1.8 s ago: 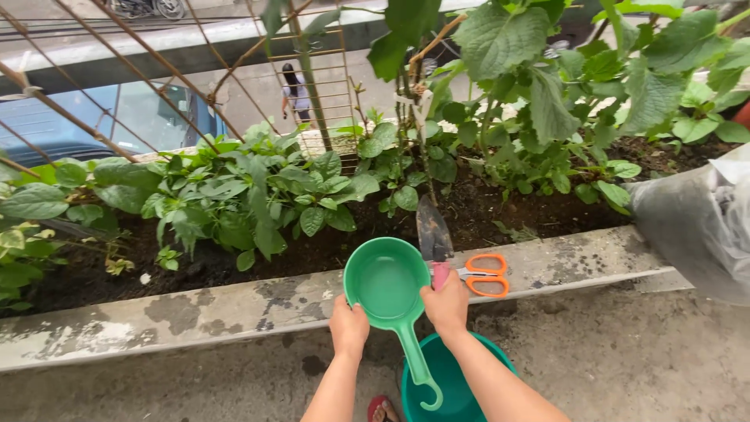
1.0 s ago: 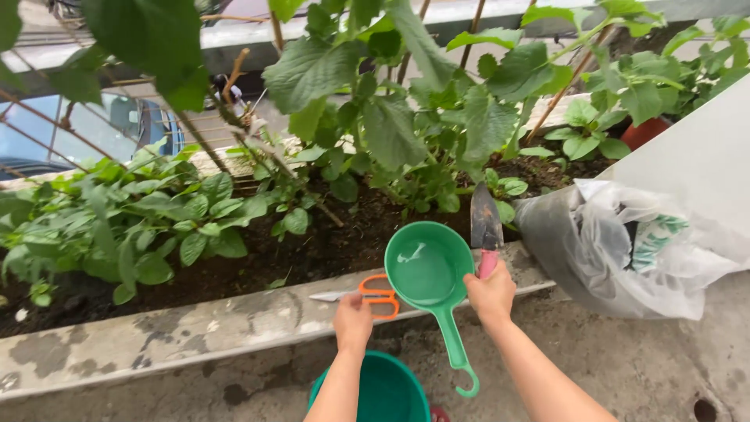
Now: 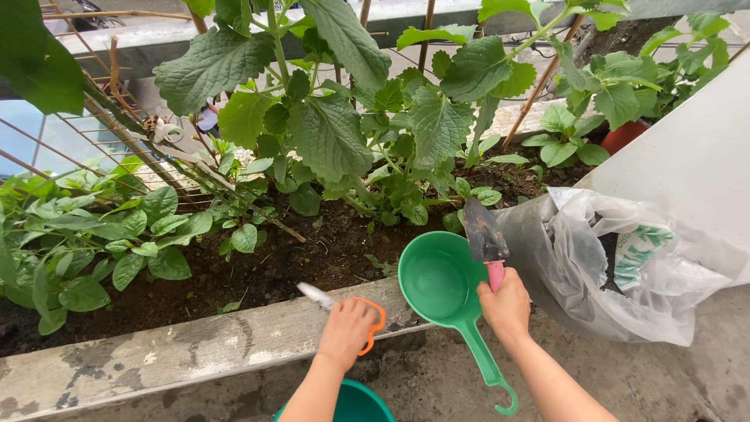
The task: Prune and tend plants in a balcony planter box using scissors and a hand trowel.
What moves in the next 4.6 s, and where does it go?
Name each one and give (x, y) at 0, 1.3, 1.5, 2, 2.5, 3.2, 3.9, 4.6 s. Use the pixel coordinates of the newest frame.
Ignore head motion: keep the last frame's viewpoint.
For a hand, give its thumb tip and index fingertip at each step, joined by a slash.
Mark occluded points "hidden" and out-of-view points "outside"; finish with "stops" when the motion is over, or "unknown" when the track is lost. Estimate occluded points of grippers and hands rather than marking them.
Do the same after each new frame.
pink-handled hand trowel: (489, 246) (338, 262) (278, 267) (151, 285) (174, 286) (141, 299) (60, 294) (57, 289)
left hand: (354, 329)/(365, 316) (281, 338)/(294, 308) (198, 349)/(203, 324) outside outside outside outside outside
right hand: (484, 284)/(498, 281) (356, 300)/(359, 274) (284, 303)/(304, 278) (154, 322)/(169, 318) (183, 309)/(196, 316) (154, 316)/(173, 317) (63, 308)/(89, 299) (57, 314)/(73, 297)

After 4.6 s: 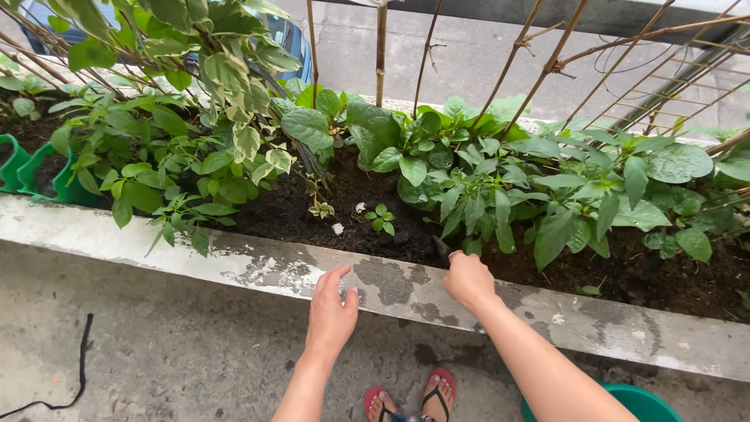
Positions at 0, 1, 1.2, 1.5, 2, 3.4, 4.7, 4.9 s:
pink-handled hand trowel: (445, 250) (417, 249) (414, 251) (412, 247) (413, 253) (410, 208) (375, 210) (375, 211)
left hand: (352, 289)/(346, 266) (349, 283)/(342, 262) (344, 280)/(339, 258) (336, 276)/(333, 254) (331, 266)/(329, 244) (329, 263)/(325, 244) (335, 268)/(330, 251) (334, 269)/(329, 253)
right hand: (453, 274)/(455, 261) (420, 273)/(423, 262) (411, 278)/(421, 258) (412, 280)/(427, 255) (414, 286)/(430, 261) (422, 230)/(422, 204) (404, 217)/(381, 213) (397, 218)/(378, 214)

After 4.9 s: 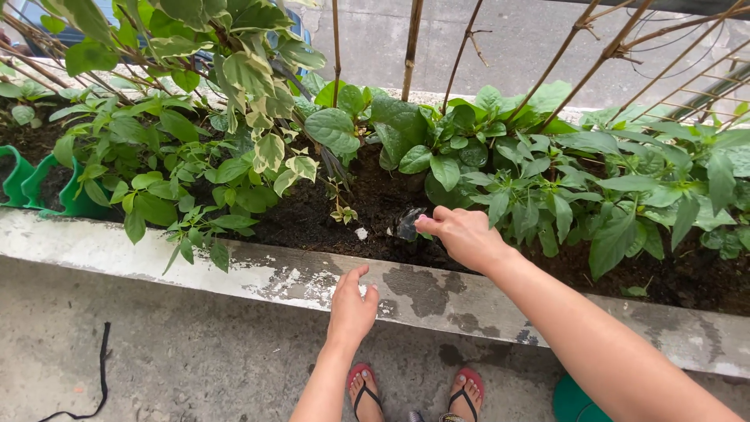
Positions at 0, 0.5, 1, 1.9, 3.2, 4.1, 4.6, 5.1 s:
pink-handled hand trowel: (414, 223) (375, 254) (392, 247) (473, 270) (460, 227) (470, 225) (447, 251) (419, 244)
left hand: (372, 286)/(364, 268) (354, 285)/(350, 266) (343, 283)/(339, 266) (372, 285)/(367, 266) (380, 286)/(374, 267) (382, 286)/(374, 267) (381, 288)/(374, 269) (346, 287)/(341, 269)
right hand: (439, 229)/(418, 226) (381, 284)/(380, 268) (387, 258)/(396, 254) (485, 295)/(479, 286) (469, 242)/(465, 224) (474, 231)/(477, 220) (441, 255)/(438, 266) (404, 253)/(399, 258)

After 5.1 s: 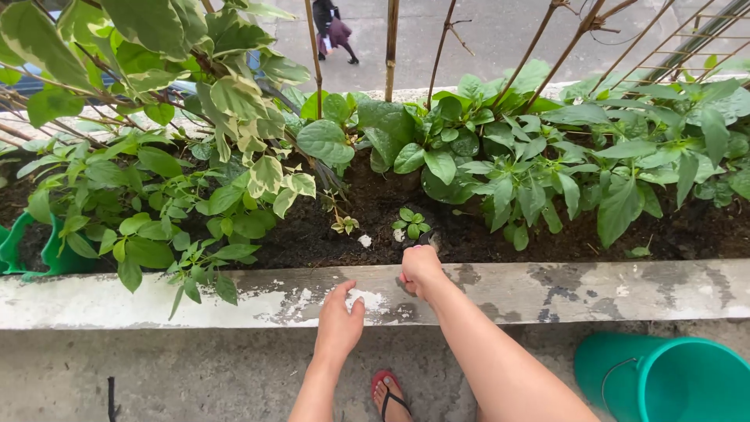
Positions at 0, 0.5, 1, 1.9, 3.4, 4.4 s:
pink-handled hand trowel: (424, 244) (434, 241) (398, 187) (381, 223) (311, 224) (359, 250)
left hand: (359, 299)/(351, 282) (352, 281)/(346, 262) (349, 276)/(344, 257) (334, 284)/(328, 267) (273, 274)/(273, 256) (303, 268)/(303, 250)
right hand: (411, 255)/(407, 261) (429, 247)/(421, 268) (400, 191)/(410, 192) (387, 232)/(393, 230) (311, 232)/(315, 230) (357, 261)/(362, 260)

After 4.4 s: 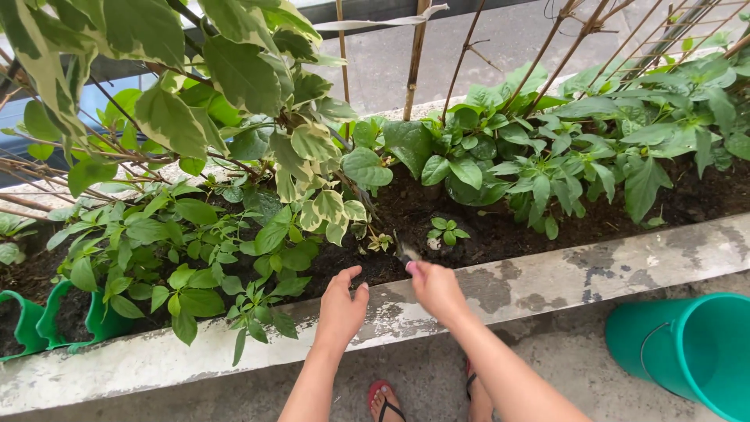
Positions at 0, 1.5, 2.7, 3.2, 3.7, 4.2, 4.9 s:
pink-handled hand trowel: (408, 258) (430, 203) (430, 181) (435, 195) (418, 214) (424, 212) (406, 237)
right hand: (409, 269)/(411, 268) (446, 210)/(446, 201) (437, 192)/(432, 182) (444, 205)/(437, 194) (429, 232)/(425, 215) (426, 242)/(435, 211) (406, 269)/(418, 240)

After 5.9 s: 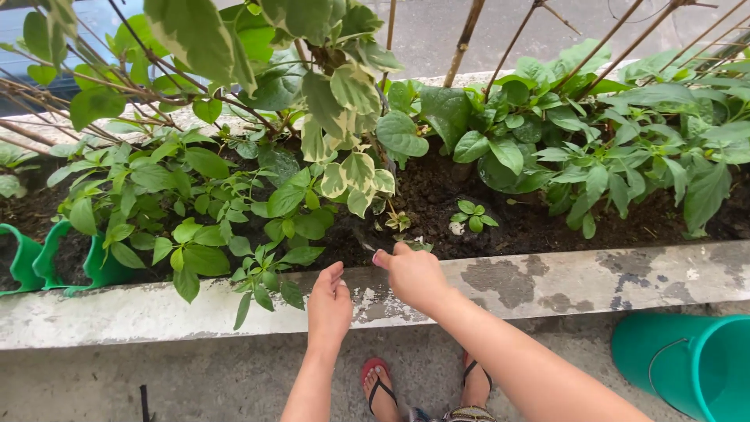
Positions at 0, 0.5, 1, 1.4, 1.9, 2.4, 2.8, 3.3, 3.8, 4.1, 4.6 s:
pink-handled hand trowel: (370, 247) (372, 242) (365, 238) (363, 228) (380, 256) (409, 247) (424, 231) (437, 244) (439, 209) (450, 241) (442, 243)
left hand: (341, 282)/(338, 264) (342, 279)/(340, 261) (349, 271)/(345, 253) (351, 265)/(344, 248) (356, 269)/(350, 252) (371, 276)/(360, 257) (375, 282)/(363, 264) (385, 283)/(374, 266) stops
right hand: (394, 276)/(380, 258) (386, 265)/(378, 247) (372, 258)/(366, 235) (367, 242)/(363, 227) (382, 265)/(383, 248) (411, 258)/(411, 247) (428, 238)/(433, 229) (448, 254)/(443, 246) (446, 210)/(458, 208) (457, 273)/(459, 256) (447, 273)/(462, 257)

